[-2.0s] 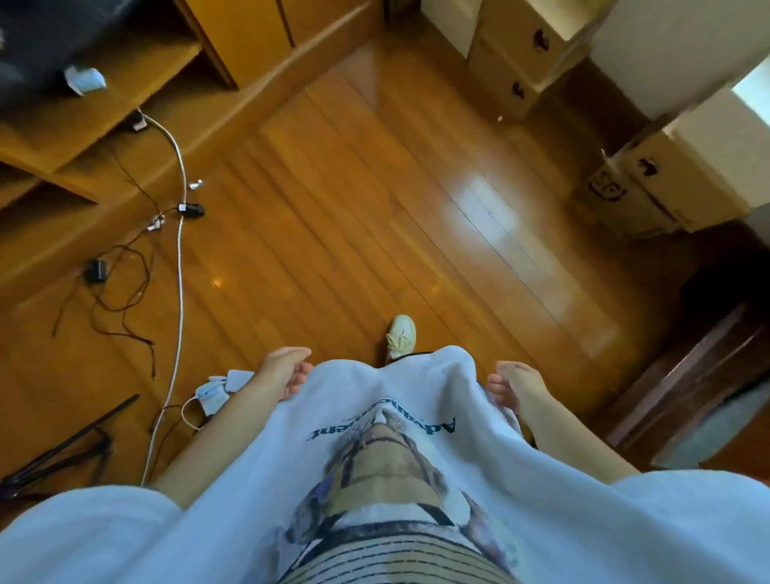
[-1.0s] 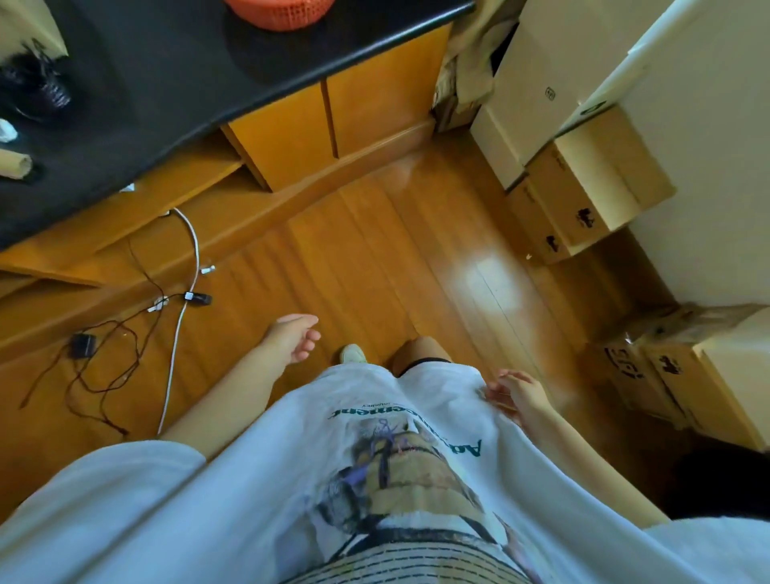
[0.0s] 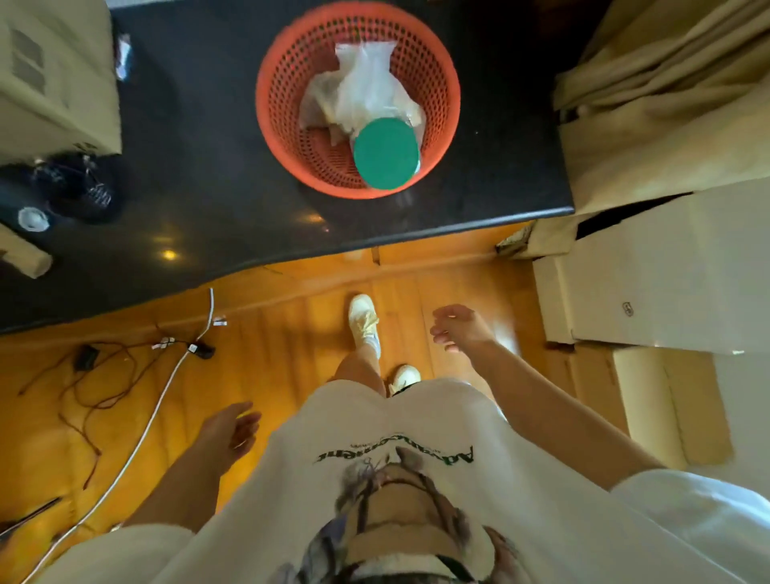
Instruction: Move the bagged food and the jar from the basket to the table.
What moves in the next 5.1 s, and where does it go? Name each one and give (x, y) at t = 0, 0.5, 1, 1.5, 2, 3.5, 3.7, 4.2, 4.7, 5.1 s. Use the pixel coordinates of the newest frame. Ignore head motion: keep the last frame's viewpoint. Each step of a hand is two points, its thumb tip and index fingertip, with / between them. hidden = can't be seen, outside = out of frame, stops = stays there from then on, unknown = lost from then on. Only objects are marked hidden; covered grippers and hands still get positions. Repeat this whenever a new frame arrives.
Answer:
clear jar with green lid: (386, 152) (386, 152) (381, 151) (376, 156) (430, 67) outside outside outside outside outside
zip bag of peanuts and seeds: (321, 102) (321, 102) (331, 99) (312, 114) (303, 47) outside outside outside outside outside
left hand: (249, 405)/(254, 410) (266, 158)/(275, 149) (320, 104)/(326, 61) (319, 103)/(331, 81) (322, 58)/(312, 32) outside outside outside outside outside
right hand: (441, 322)/(434, 316) (446, 232)/(450, 225) (393, 182)/(393, 113) (393, 179)/(380, 127) (417, 93)/(435, 74) outside outside outside outside outside

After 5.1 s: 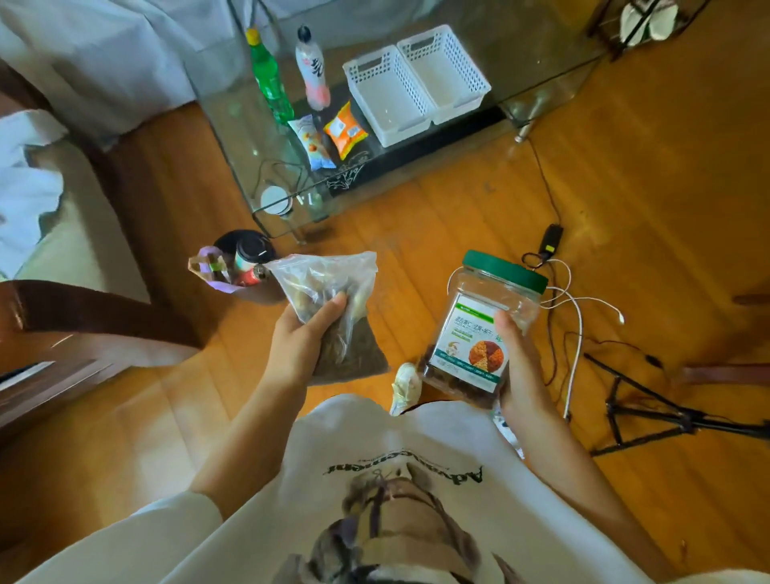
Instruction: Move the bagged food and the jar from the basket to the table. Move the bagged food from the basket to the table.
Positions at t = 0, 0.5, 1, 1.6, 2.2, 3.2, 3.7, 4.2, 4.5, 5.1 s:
clear jar with green lid: (484, 328) (496, 171) (474, 1) outside outside (377, 24) (378, 16) (378, 16) (378, 16) hidden
zip bag of peanuts and seeds: (333, 315) (354, 183) (349, 29) outside (335, 12) (335, 58) (331, 49) (331, 49) (331, 49) hidden
left hand: (343, 296)/(342, 293) (363, 162)/(362, 163) (358, 4)/(355, 17) outside (334, 1)/(330, 17) (340, 48)/(321, 66) outside/(345, 7) (322, 145)/(325, 137) (347, 286)/(348, 278) (333, 422)/(335, 417)
right hand: (491, 317)/(480, 302) (500, 159)/(488, 169) outside/(468, 22) outside outside (390, 42)/(385, 25) (404, 10)/(403, 12) (368, 58)/(367, 53) (338, 128)/(336, 130) (249, 271)/(256, 272)

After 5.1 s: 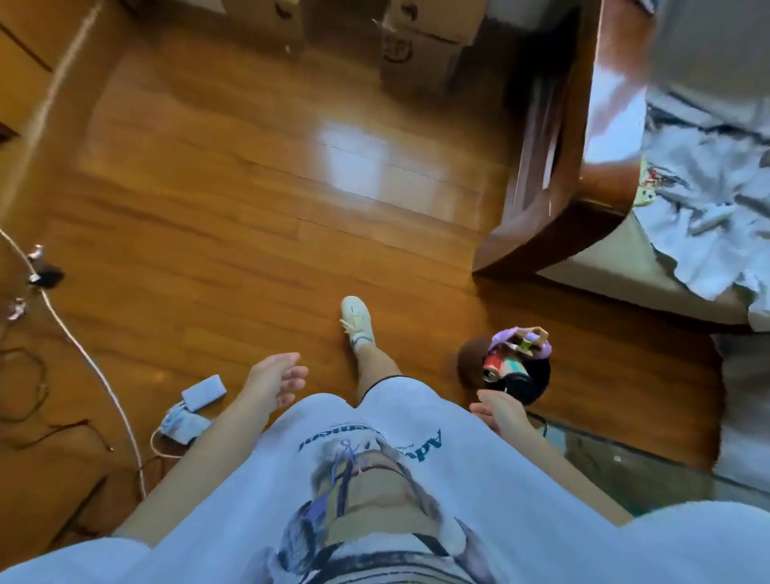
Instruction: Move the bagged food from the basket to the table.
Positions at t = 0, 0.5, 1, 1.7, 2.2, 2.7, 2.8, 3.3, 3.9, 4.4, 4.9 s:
left hand: (294, 355)/(299, 357) (194, 313)/(203, 316) (129, 258)/(131, 255) (0, 33)/(18, 41) unknown
right hand: (479, 396)/(474, 400) (353, 165)/(348, 168) (257, 90)/(250, 88) outside/(191, 2) outside outside outside outside outside outside outside

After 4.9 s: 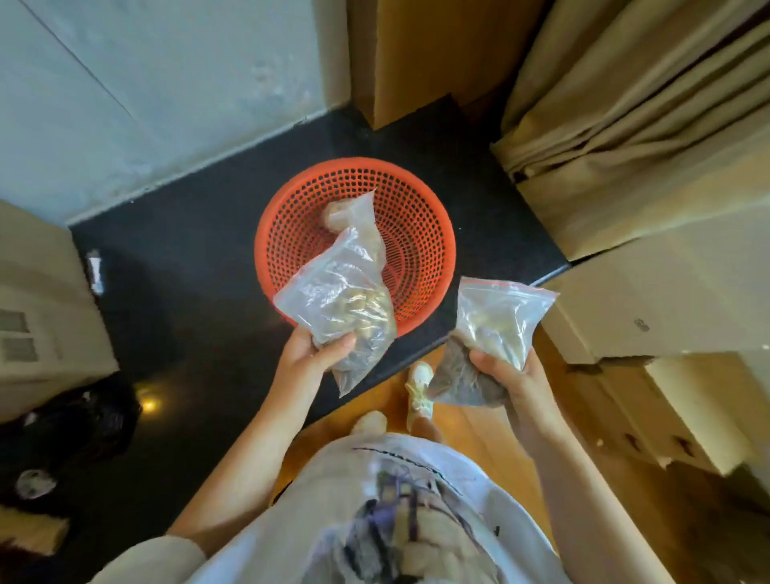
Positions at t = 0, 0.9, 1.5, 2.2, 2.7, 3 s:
zip bag of peanuts and seeds: (340, 308) outside outside hidden hidden hidden
zip bag of peanuts and seeds: (490, 341) outside outside hidden hidden hidden
left hand: (355, 340)/(352, 307) outside outside unknown
right hand: (469, 359)/(475, 326) outside outside unknown

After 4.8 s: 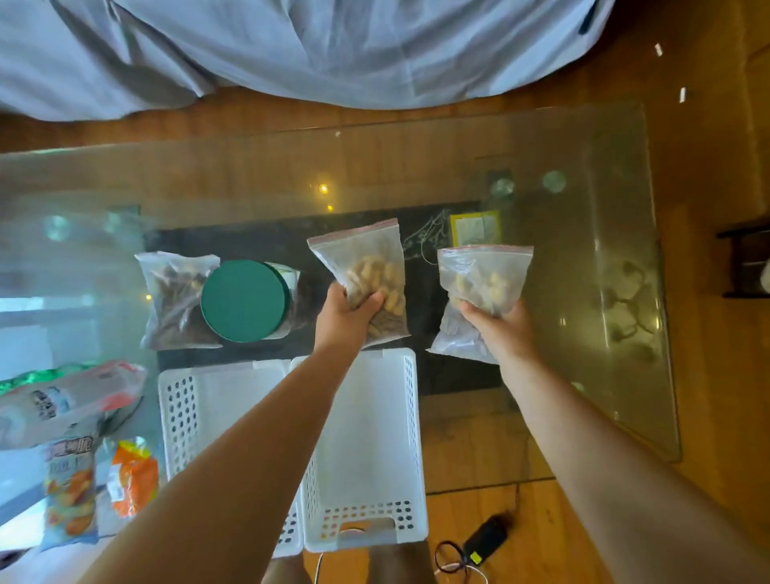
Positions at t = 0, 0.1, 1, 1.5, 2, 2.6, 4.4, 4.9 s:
zip bag of peanuts and seeds: (480, 301) (470, 300) (448, 287) (451, 289) (451, 289) hidden hidden hidden
left hand: (378, 284)/(357, 276) (381, 284)/(355, 276) (371, 305)/(342, 283) (233, 518)/(244, 479) outside outside outside unknown
right hand: (457, 297)/(483, 283) (447, 299)/(472, 285) (437, 299)/(474, 276) (355, 447)/(379, 386) outside outside outside outside

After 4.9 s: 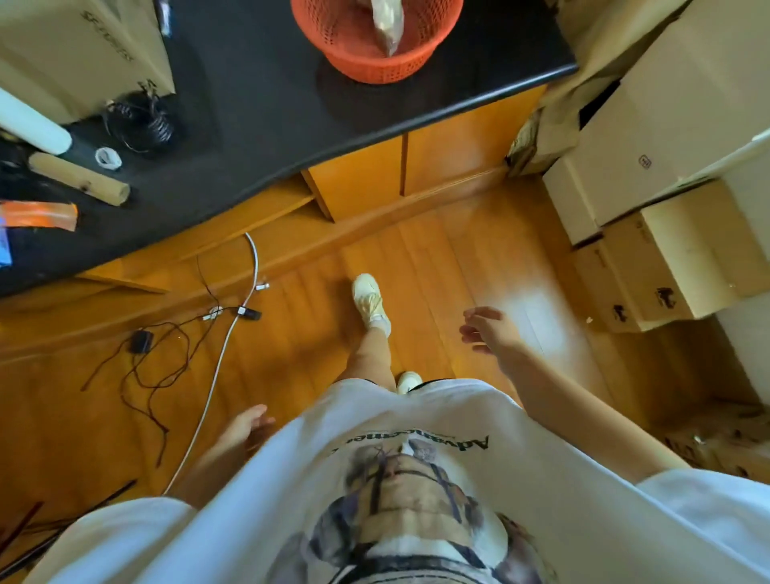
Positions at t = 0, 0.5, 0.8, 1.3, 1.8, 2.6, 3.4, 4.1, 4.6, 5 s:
zip bag of peanuts and seeds: (387, 24) (387, 24) (387, 24) (387, 24) (361, 35) outside (341, 67) (441, 359) outside outside
zip bag of peanuts and seeds: hidden outside outside outside outside outside (435, 73) (384, 546) outside outside
right hand: (467, 320)/(463, 318) (489, 237)/(483, 237) (499, 155)/(494, 155) outside (396, 12)/outside outside (454, 38)/(456, 70) (370, 507)/(404, 526) outside outside

